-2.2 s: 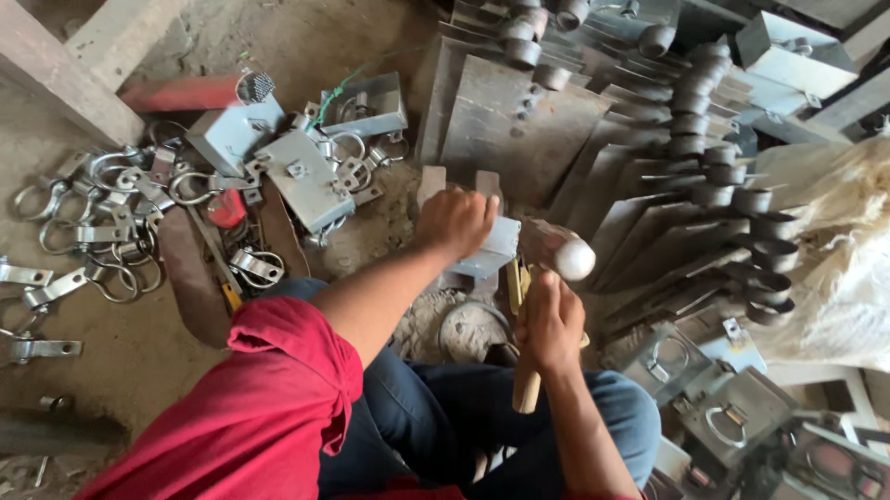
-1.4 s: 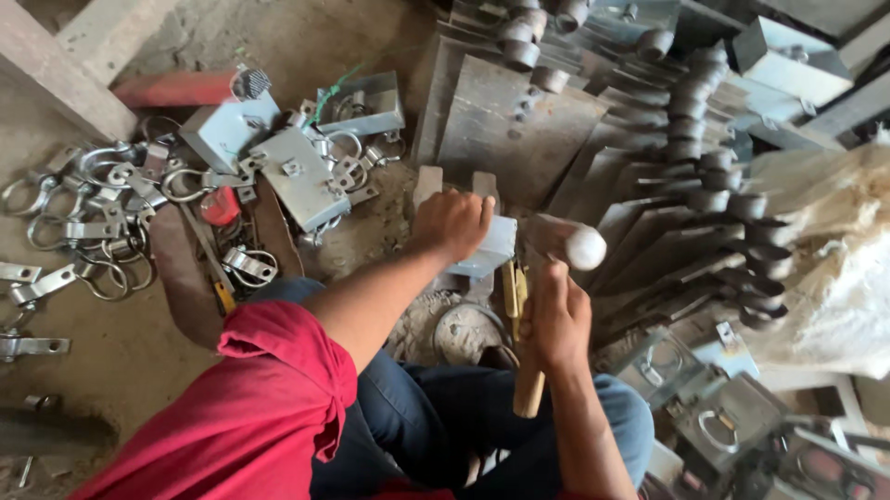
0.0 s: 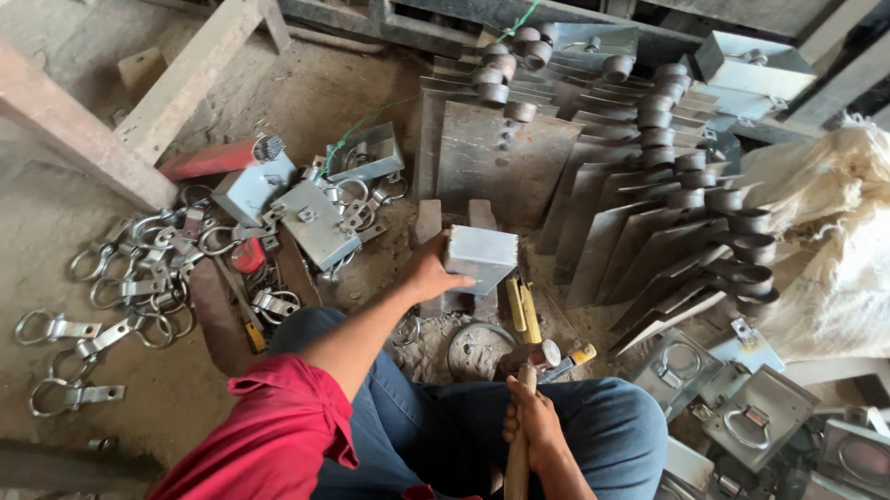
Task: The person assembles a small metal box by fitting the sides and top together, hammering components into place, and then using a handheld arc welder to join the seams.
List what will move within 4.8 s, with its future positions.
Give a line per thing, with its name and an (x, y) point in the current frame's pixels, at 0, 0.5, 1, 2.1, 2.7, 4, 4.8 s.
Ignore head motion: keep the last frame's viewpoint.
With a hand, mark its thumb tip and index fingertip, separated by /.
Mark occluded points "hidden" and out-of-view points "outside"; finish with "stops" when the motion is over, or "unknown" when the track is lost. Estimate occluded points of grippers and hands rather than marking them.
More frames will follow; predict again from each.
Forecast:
wooden-handled hammer: (526, 392) (519, 399) (527, 341) (508, 305) (513, 294) (513, 290) (514, 305)
open sheet-metal box: (480, 258) (446, 277) (442, 274) stops
left hand: (473, 282)/(464, 237) (451, 289)/(462, 260) (466, 295)/(459, 256) (467, 301)/(458, 259) (464, 298)/(458, 259) (463, 299)/(459, 260) (472, 300)/(462, 259)
right hand: (511, 379)/(516, 396) (506, 383)/(509, 398) (542, 330)/(514, 361) (512, 287)/(499, 317) (520, 278)/(503, 306) (515, 266)/(501, 295) (514, 280)/(503, 302)

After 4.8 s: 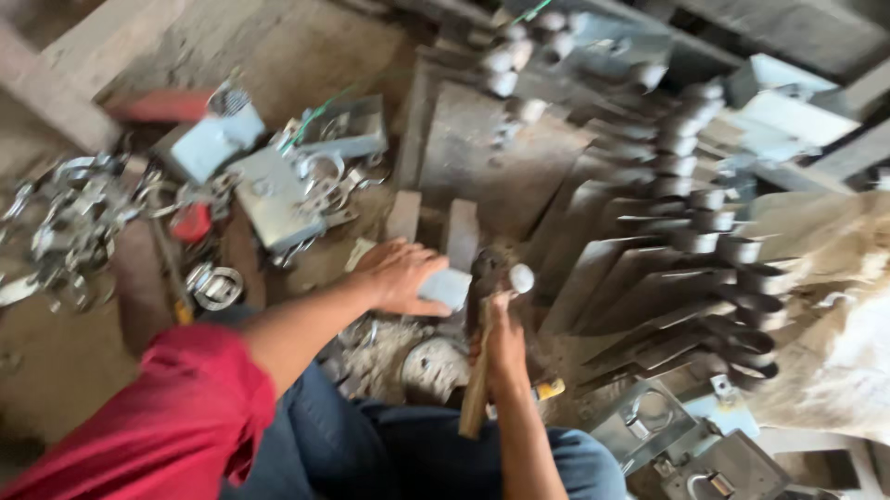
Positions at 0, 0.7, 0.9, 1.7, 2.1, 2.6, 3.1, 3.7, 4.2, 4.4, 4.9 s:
wooden-handled hammer: (494, 325) (506, 332) (506, 332) (498, 333) (484, 343) (489, 353) (488, 338) (479, 334) (491, 333) (482, 331) (483, 326)
left hand: (446, 315)/(443, 265) (442, 283)/(432, 269) (430, 253)/(440, 240) (427, 303)/(441, 264) (427, 285)/(439, 258) (429, 280)/(441, 261) (425, 283)/(436, 264) (425, 275)/(433, 263) (422, 284)/(432, 267) (420, 287)/(434, 266) (419, 296)/(434, 265)
right hand: (498, 297)/(481, 317) (512, 300)/(496, 324) (511, 302)/(495, 324) (500, 313)/(486, 336) (484, 324)/(472, 348) (485, 333)/(476, 358) (484, 321)/(473, 342) (478, 317)/(469, 340) (495, 309)/(480, 335) (488, 310)/(476, 332) (482, 303)/(471, 320)

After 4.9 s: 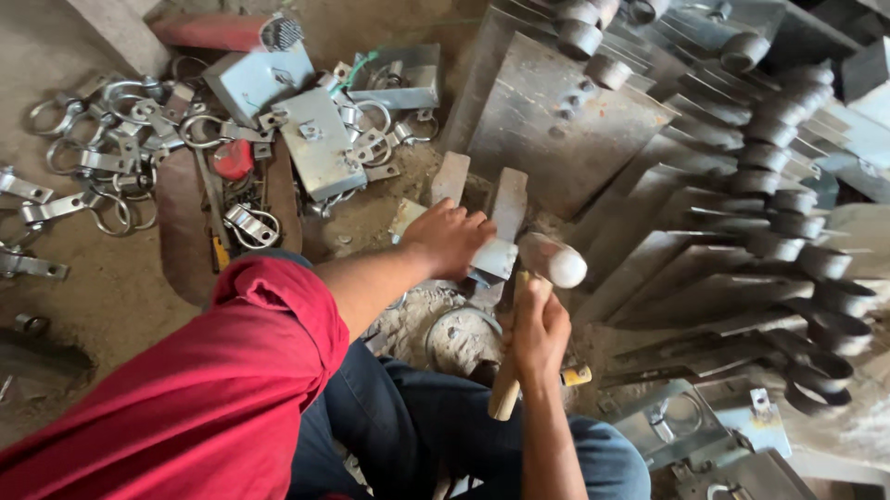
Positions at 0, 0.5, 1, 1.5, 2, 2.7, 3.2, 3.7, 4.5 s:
wooden-handled hammer: (533, 303) (536, 329) (533, 434) (531, 419) (527, 415) (521, 417) (544, 337) (514, 334) (509, 330)
open sheet-metal box: (455, 243) (458, 244) (449, 238) (426, 238) (438, 235) (444, 243) (451, 251) stops
left hand: (466, 261)/(486, 231) (468, 248)/(486, 232) (473, 246)/(493, 187) (475, 245)/(475, 231) (512, 229)/(478, 241) (500, 220)/(472, 227) (496, 226)/(467, 255) (495, 229)/(474, 249) (493, 228)/(472, 249)
right hand: (536, 278)/(519, 295) (542, 297)/(526, 324) (521, 410)/(520, 432) (520, 393)/(519, 410) (517, 394)/(515, 410) (517, 391)/(508, 407) (556, 327)/(524, 345) (527, 316)/(502, 341) (529, 307)/(498, 332)

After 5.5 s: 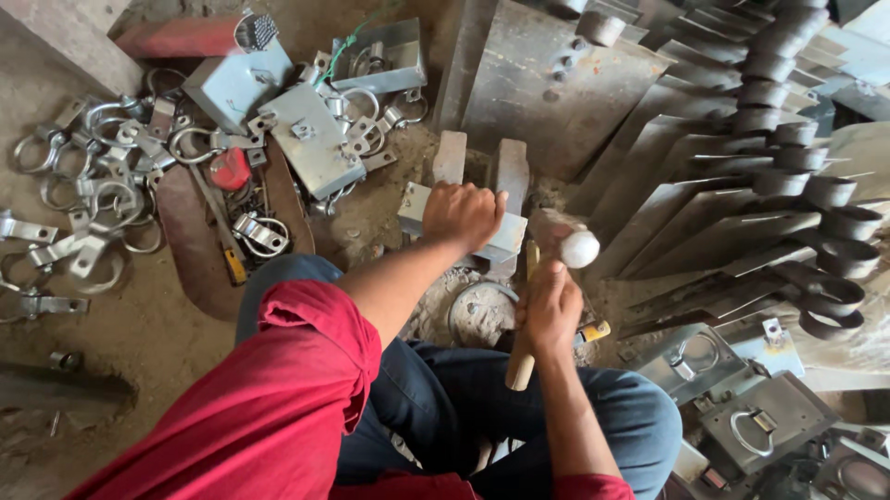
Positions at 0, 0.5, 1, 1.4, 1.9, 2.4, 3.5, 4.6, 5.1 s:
wooden-handled hammer: (548, 281) (543, 271) (545, 254) (555, 306) (543, 346) (547, 341) (549, 351) (535, 284) (542, 274)
left hand: (505, 194)/(483, 216) (503, 191)/(478, 217) (500, 193)/(474, 227) (500, 192)/(476, 215) (489, 254)/(488, 218) (492, 276)/(487, 269) (476, 250)/(487, 210) (469, 225)/(478, 213) (472, 223)/(482, 212)
right hand: (557, 260)/(530, 288) (550, 250)/(526, 275) (554, 231)/(529, 261) (567, 276)/(538, 309) (537, 316)/(533, 336) (537, 318)/(534, 340) (558, 323)/(533, 352) (541, 261)/(527, 291) (551, 244)/(531, 278)

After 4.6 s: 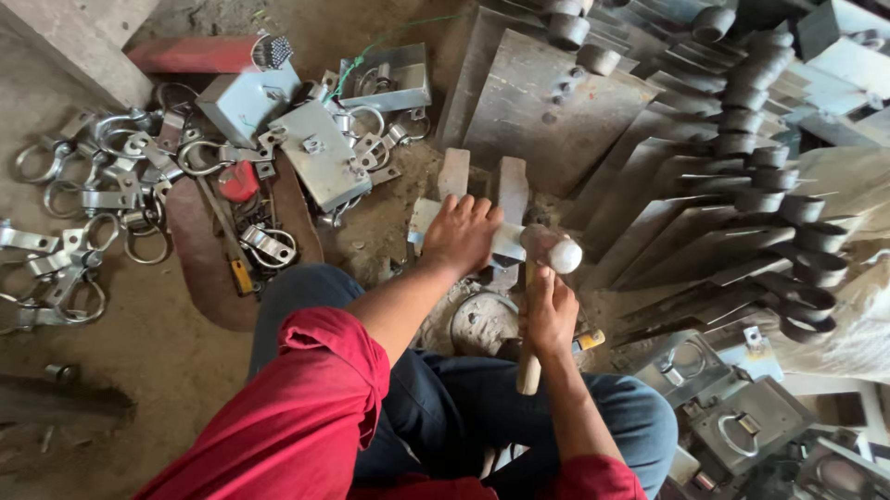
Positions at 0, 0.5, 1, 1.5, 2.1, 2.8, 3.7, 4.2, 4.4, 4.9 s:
wooden-handled hammer: (542, 289) (550, 280) (561, 271) (552, 365) (552, 368) (570, 287) (516, 262) (519, 262) (532, 242) (509, 255)
open sheet-metal box: (467, 235) (469, 232) (469, 231) (470, 233) (505, 217) (509, 225) (506, 222) stops
left hand: (480, 232)/(488, 222) (483, 230)/(492, 220) (479, 230)/(486, 220) (480, 233)/(491, 217) (468, 208)/(472, 182) (473, 218)/(479, 205) (479, 219)/(480, 202) stops
right hand: (550, 267)/(533, 296) (560, 252)/(538, 284) (570, 247)/(546, 280) (545, 338)/(540, 362) (543, 347)/(539, 360) (570, 286)/(553, 289) (513, 244)/(506, 275) (514, 242)/(512, 270) (534, 219)/(518, 259) (502, 226)/(497, 268)

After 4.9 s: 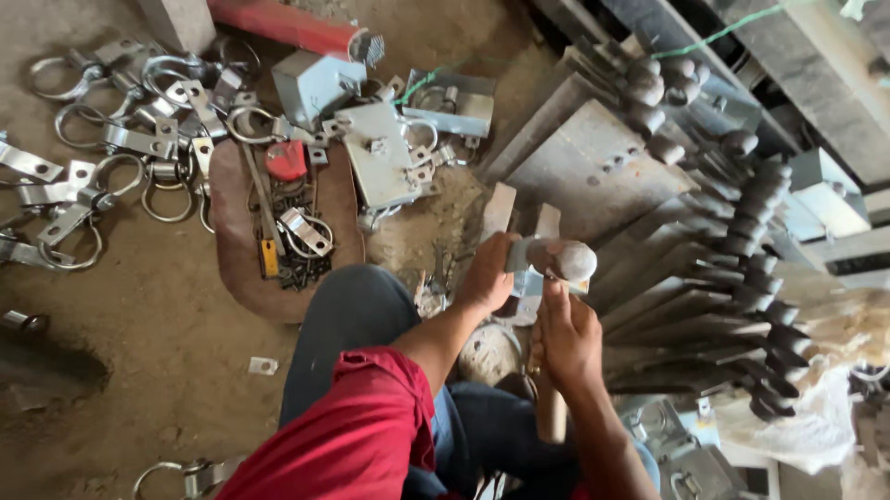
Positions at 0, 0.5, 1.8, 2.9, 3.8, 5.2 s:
wooden-handled hammer: (556, 308) (569, 310) (573, 281) (600, 347) (625, 367) (591, 381)
open sheet-metal box: (537, 265) (535, 262) (532, 267) (537, 278) (534, 286) (528, 294)
left hand: (512, 255)/(519, 240) (515, 255)/(517, 237) (508, 258)/(516, 244) (502, 265)/(511, 251) (495, 267)/(506, 255) (497, 272)/(510, 259)
right hand: (558, 281)/(540, 317) (579, 290)/(552, 319) (575, 255)/(556, 293) (613, 323)/(582, 349) (643, 344)/(605, 364) (600, 362)/(573, 386)

